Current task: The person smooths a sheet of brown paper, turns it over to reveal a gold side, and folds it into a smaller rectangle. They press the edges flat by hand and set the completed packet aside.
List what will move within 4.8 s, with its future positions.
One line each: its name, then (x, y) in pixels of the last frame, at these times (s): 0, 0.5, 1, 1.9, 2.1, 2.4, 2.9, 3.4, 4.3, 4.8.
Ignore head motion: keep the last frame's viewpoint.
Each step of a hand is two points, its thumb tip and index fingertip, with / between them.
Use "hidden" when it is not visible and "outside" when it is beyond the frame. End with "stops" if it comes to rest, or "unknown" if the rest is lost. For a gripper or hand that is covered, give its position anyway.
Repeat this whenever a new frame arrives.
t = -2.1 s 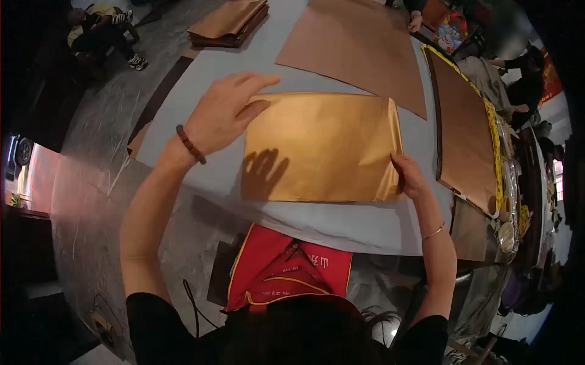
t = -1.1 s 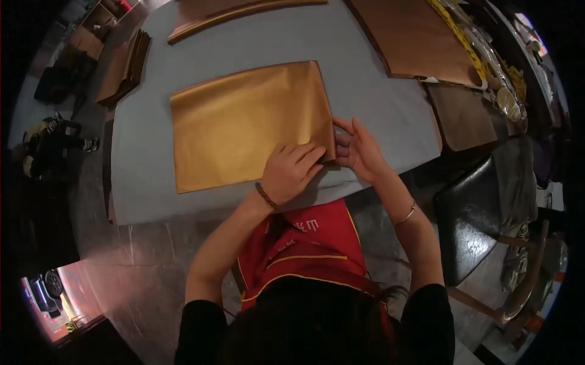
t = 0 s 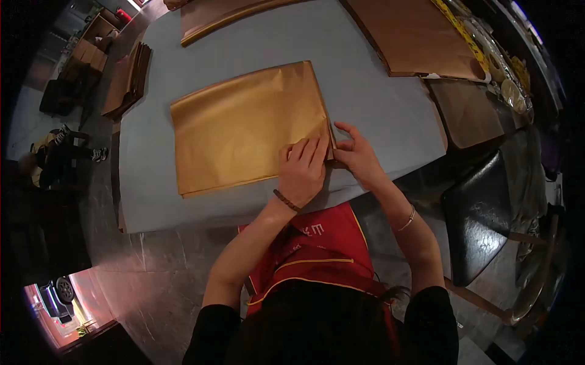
folded gold paper sheet: (251, 129) (256, 128) (260, 129) (261, 128) (262, 127) (261, 128) (244, 131) (252, 130) (271, 124) (275, 123)
left hand: (319, 157)/(325, 135) (324, 160)/(330, 143) (329, 163)/(333, 151) (328, 165)/(335, 150) (328, 165)/(335, 150) (331, 169)/(334, 154) (315, 170)/(316, 156) (324, 167)/(328, 156) (332, 165)/(338, 156) (332, 167)/(339, 155)
right hand: (332, 150)/(334, 126) (341, 156)/(341, 133) (342, 158)/(341, 139) (343, 160)/(343, 146) (345, 160)/(345, 150) (345, 162)/(342, 153) (339, 162)/(335, 153) (350, 167)/(350, 158) (348, 169)/(347, 163) (348, 170)/(350, 165)

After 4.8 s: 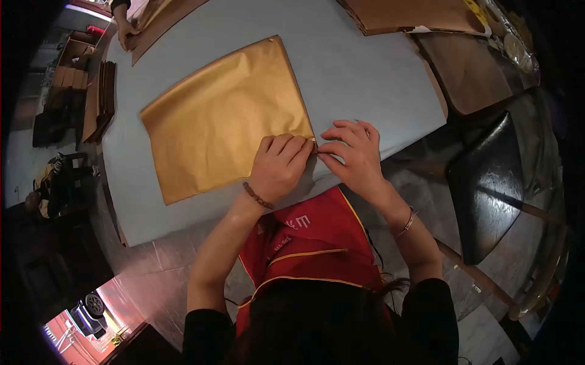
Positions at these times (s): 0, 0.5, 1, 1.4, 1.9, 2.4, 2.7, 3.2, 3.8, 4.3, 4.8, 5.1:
folded gold paper sheet: (228, 120) (227, 120) (226, 121) (218, 124) (211, 132) (206, 134) (206, 130) (205, 133) (211, 129) (213, 129) (207, 128) (207, 128)
left hand: (302, 156)/(309, 141) (302, 161)/(308, 147) (302, 161)/(308, 149) (304, 165)/(305, 154) (296, 167)/(296, 155) (199, 187)/(192, 172) (167, 196)/(162, 183) (164, 199)/(162, 182) (144, 174)/(145, 164) (255, 131)/(237, 104) (253, 128)/(233, 105) (249, 129)/(229, 104)
right hand: (323, 157)/(324, 152) (324, 157)/(323, 149) (324, 157)/(319, 149) (319, 153)/(312, 144) (318, 145)/(314, 135) (310, 151)/(302, 142) (311, 151)/(303, 141) (311, 152)/(303, 142) (310, 149)/(301, 141) (309, 153)/(302, 145) (250, 115)/(243, 95) (243, 112)/(241, 84)

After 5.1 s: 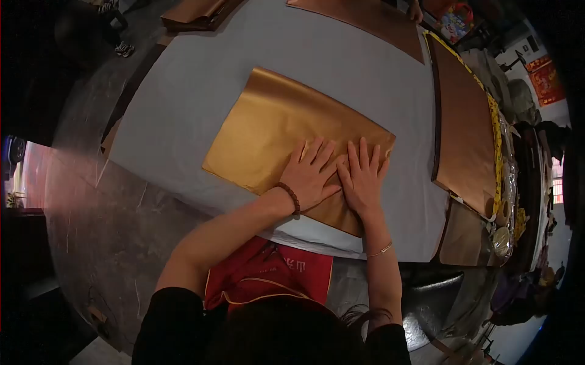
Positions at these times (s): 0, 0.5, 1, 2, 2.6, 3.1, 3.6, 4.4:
left hand: (338, 184)/(340, 154) (363, 154)/(355, 124) (315, 106)/(299, 81) (300, 95)/(287, 72) (297, 94)/(287, 72) (298, 95)/(287, 72) (379, 151)/(364, 122) (360, 142)/(347, 112)

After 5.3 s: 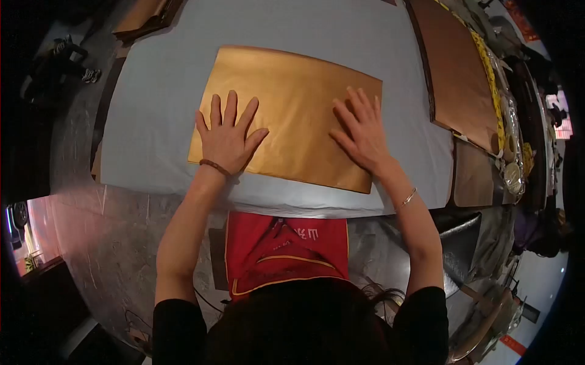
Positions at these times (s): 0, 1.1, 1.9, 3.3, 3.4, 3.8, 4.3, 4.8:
folded gold paper sheet: (287, 117) (287, 117) (287, 117) (287, 117) (287, 117) (286, 116) (285, 124) (284, 148)
left hand: (263, 131)/(252, 101) (363, 120)/(347, 87) unknown
right hand: (334, 129)/(339, 100) (322, 180)/(322, 151) (269, 97)/(275, 69) unknown

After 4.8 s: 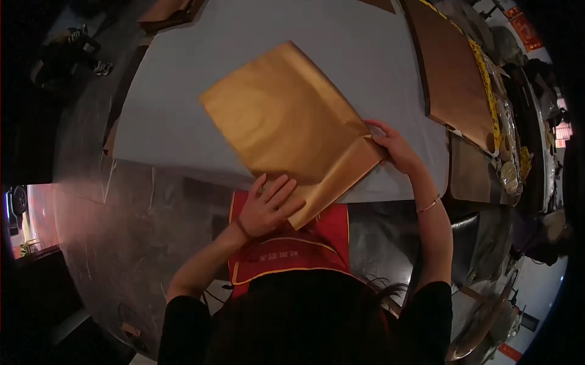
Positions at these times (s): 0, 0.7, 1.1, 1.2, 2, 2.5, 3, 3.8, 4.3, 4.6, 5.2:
folded gold paper sheet: (292, 133) (305, 149) (302, 152) (301, 153) (298, 121) (299, 124) (300, 121) (302, 118) (302, 116) (301, 114) (297, 117)
left hand: (287, 210)/(303, 201) (260, 178)/(274, 165) (249, 178)/(270, 168) (248, 179)/(270, 168) (252, 120)/(248, 113) (242, 126)/(228, 100) (246, 120)/(243, 101) (248, 117)/(243, 98) (246, 133)/(242, 110) (245, 134)/(246, 115) (309, 109)/(303, 81)
right hand: (373, 136)/(363, 126) (382, 178)/(364, 158) (364, 173)/(351, 162) (365, 171)/(353, 162) (358, 132)/(359, 117) (355, 131)/(355, 127) (357, 128)/(355, 123) (359, 130)/(358, 126) (360, 129)/(359, 126) (358, 126)/(357, 122) (354, 126)/(353, 118)

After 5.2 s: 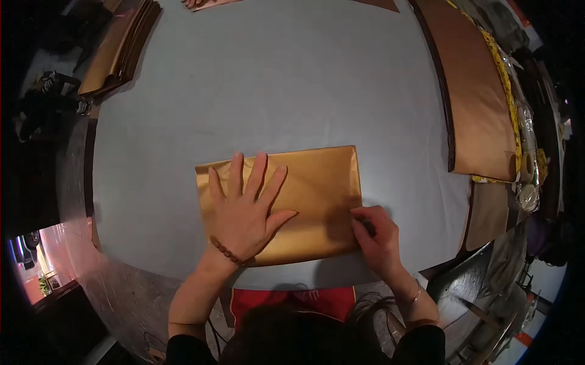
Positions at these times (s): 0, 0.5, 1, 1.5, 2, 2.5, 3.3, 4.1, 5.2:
folded gold paper sheet: (282, 206) (281, 205) (281, 205) (281, 205) (281, 205) (281, 205) (281, 205) (284, 208) (298, 292)
left hand: (292, 213)/(280, 169) (290, 209)/(279, 168) (292, 207)/(281, 168) (288, 204)/(281, 169) (276, 285)/(269, 251) (266, 290)/(248, 256) (271, 229)/(253, 182) (268, 229)/(244, 180) (298, 313)/(304, 293)
right hand: (354, 222)/(354, 211) (358, 241)/(367, 218) (321, 245)/(315, 238) (302, 247)/(288, 229) (299, 251)/(282, 232) (299, 255)/(281, 232) (295, 257)/(282, 232) (356, 169)/(359, 153) (375, 299)/(350, 282)

